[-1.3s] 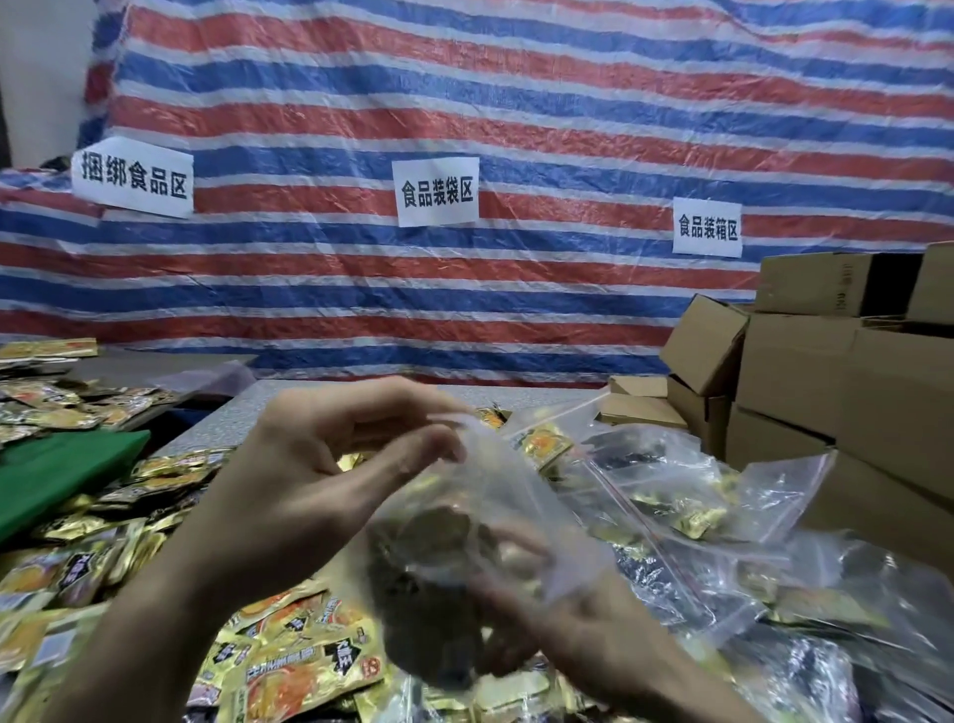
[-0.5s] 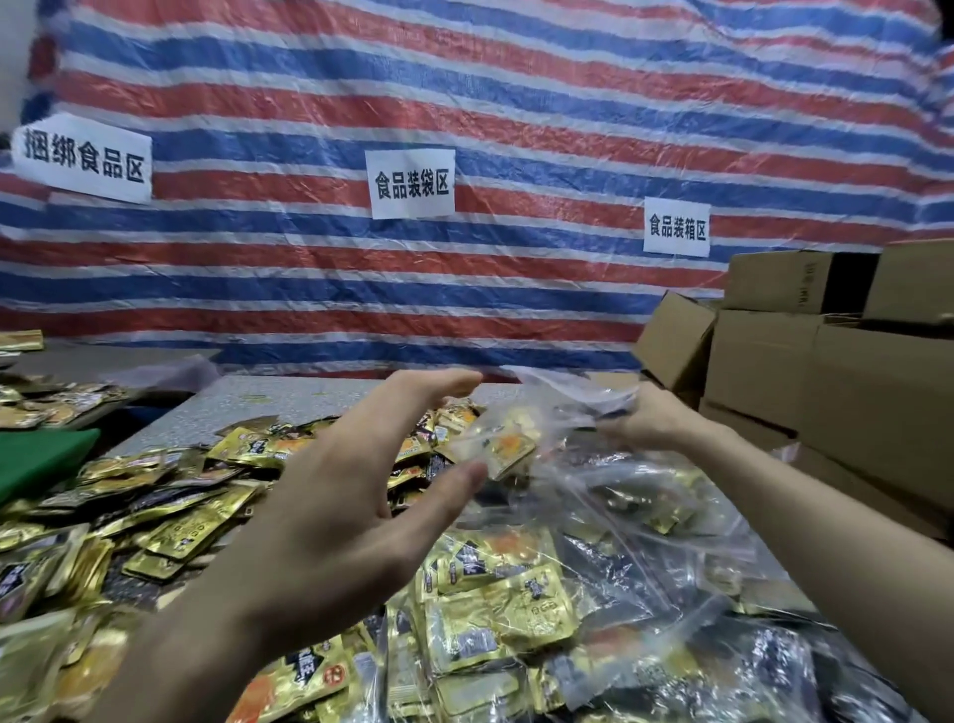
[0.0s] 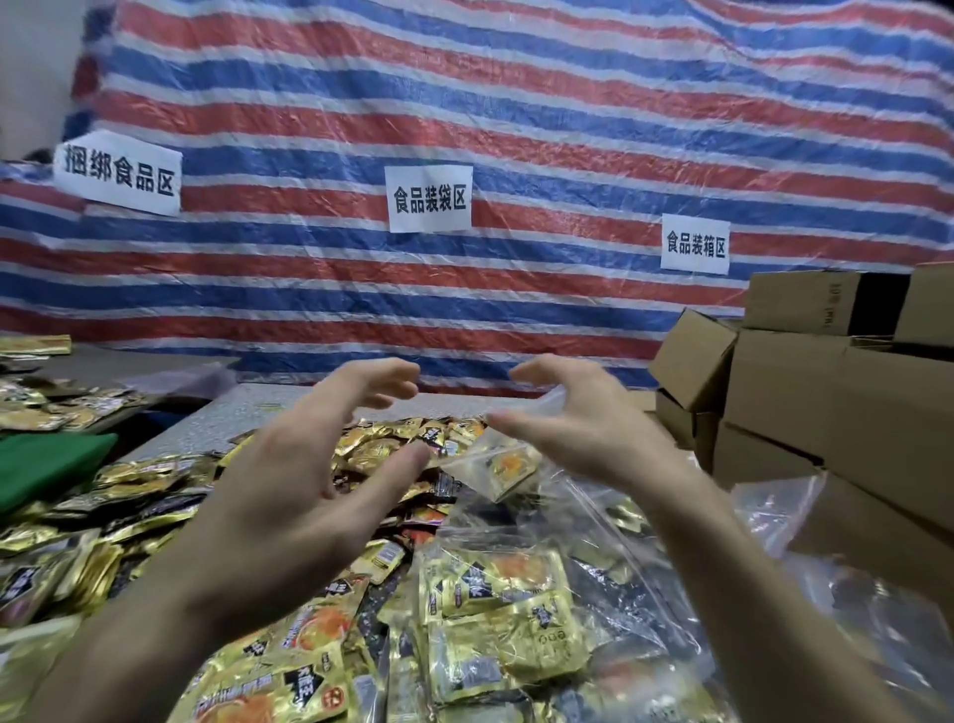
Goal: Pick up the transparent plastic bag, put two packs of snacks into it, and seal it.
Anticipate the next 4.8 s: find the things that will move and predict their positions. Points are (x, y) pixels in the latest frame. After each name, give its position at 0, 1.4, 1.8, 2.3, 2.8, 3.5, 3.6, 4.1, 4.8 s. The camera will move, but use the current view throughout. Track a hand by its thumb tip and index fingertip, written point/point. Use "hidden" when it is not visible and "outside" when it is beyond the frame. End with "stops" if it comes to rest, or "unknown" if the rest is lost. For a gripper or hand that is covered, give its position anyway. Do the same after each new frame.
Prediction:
clear zip bag with red seal line: hidden outside (102, 626) (347, 572) (390, 542) (303, 545) (305, 550) (355, 595) (328, 604)
left hand: (427, 465)/(429, 370) outside (36, 585)/(78, 605) (336, 469)/(357, 461) (393, 467)/(380, 502) (319, 418)/(333, 430) (321, 423)/(340, 432) (209, 505)/(196, 509) (243, 559)/(224, 519)
right hand: (481, 412)/(502, 369) (327, 600)/(325, 593) (346, 557)/(316, 481) (400, 518)/(407, 538) (400, 482)/(410, 493) (420, 476)/(383, 478) (410, 509)/(393, 531) (390, 503)/(397, 531) (362, 576)/(382, 602)

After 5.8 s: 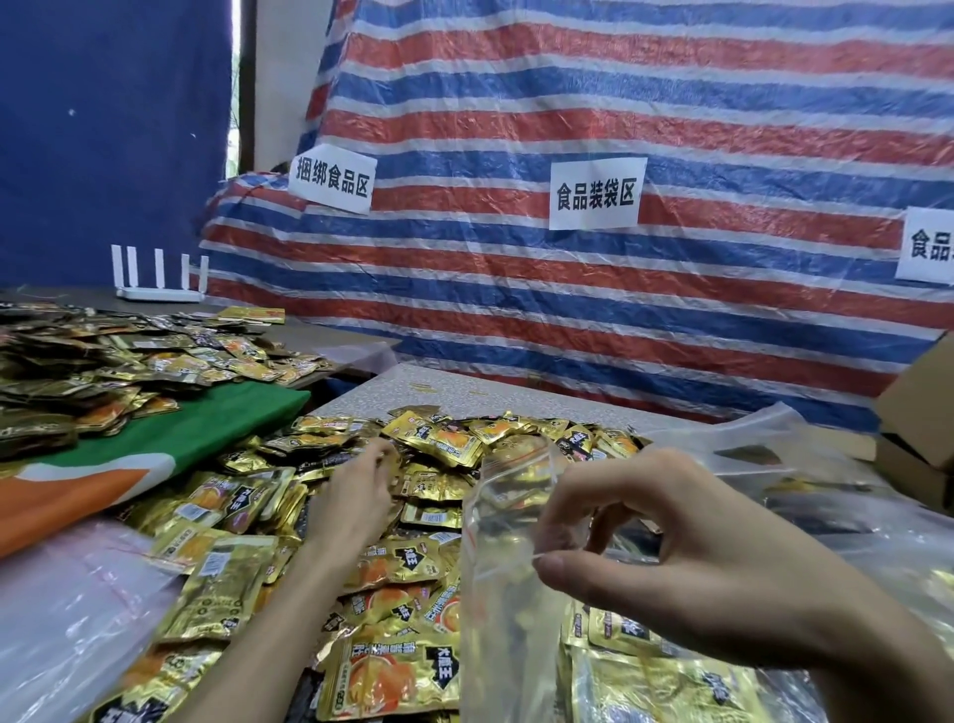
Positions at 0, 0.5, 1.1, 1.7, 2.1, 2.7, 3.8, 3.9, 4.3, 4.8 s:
clear zip bag with red seal line: (511, 589) (512, 598) (501, 610) (542, 610) (552, 597) (559, 608) (546, 709) (563, 706) (561, 693) (581, 668)
gold snack pack with orange picture: (376, 455) (427, 358) (481, 463) (507, 670) (509, 656) (523, 674) outside outside outside outside
gold snack pack with barcode: hidden (431, 491) (431, 491) (431, 491) (429, 485) (428, 482) (537, 508) (548, 515) (595, 595) (623, 703)
left hand: (382, 465)/(390, 452) (364, 269)/(371, 252) (478, 339)/(492, 328) (508, 402)/(505, 448) (462, 523)/(455, 513) (422, 491)/(417, 483) (537, 424)/(498, 502) (545, 438)/(492, 504) (591, 453)/(570, 495) (570, 519)/(533, 529)
right hand: (530, 559)/(542, 569) (527, 563)/(548, 567) (510, 539)/(524, 543) (595, 540)/(601, 540) (600, 562)/(620, 566) (594, 567)/(609, 566) (557, 550)/(560, 547) (559, 538)/(565, 541) (570, 538)/(572, 538) (596, 527)/(612, 530)

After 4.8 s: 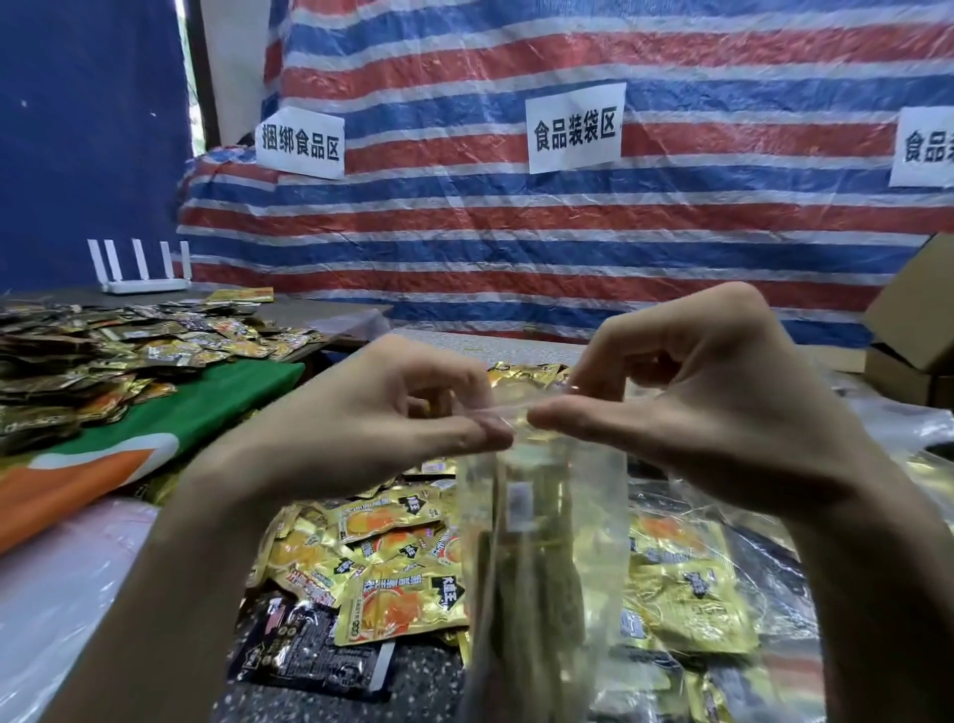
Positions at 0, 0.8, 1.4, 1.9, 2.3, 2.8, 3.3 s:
clear zip bag with red seal line: (540, 559) (455, 557) (437, 550) (416, 552) (408, 551) (389, 568) (379, 563)
gold snack pack with orange picture: (514, 641) (448, 608) (406, 594) (372, 597) (375, 602) (366, 612) (351, 605)
gold snack pack with barcode: (537, 559) (489, 649) (450, 627) (421, 612) (415, 617) (406, 626) (391, 614)
left hand: (527, 434)/(498, 449) (401, 418)/(402, 416) (355, 411)/(356, 420) (420, 422)/(406, 425) (432, 434)/(411, 440) (366, 464)/(375, 469) (335, 467)/(356, 462)
right hand: (540, 432)/(563, 437) (585, 500)/(560, 486) (567, 476)/(541, 437) (464, 442)/(460, 358) (420, 441)/(408, 400) (383, 464)/(396, 469) (370, 476)/(371, 477)

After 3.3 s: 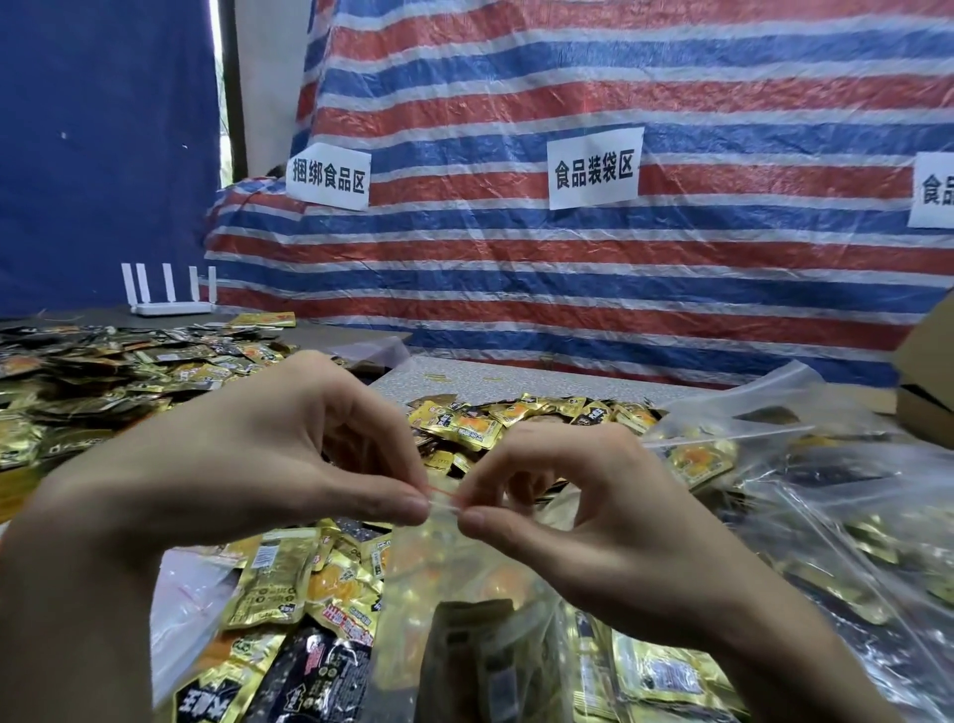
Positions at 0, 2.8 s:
clear zip bag with red seal line: (474, 611) (606, 597)
gold snack pack with orange picture: (450, 656) (628, 690)
gold snack pack with barcode: (517, 671) outside
left hand: (442, 514)/(448, 506) (476, 458)/(467, 475)
right hand: (454, 519)/(454, 520) (802, 517)/(819, 528)

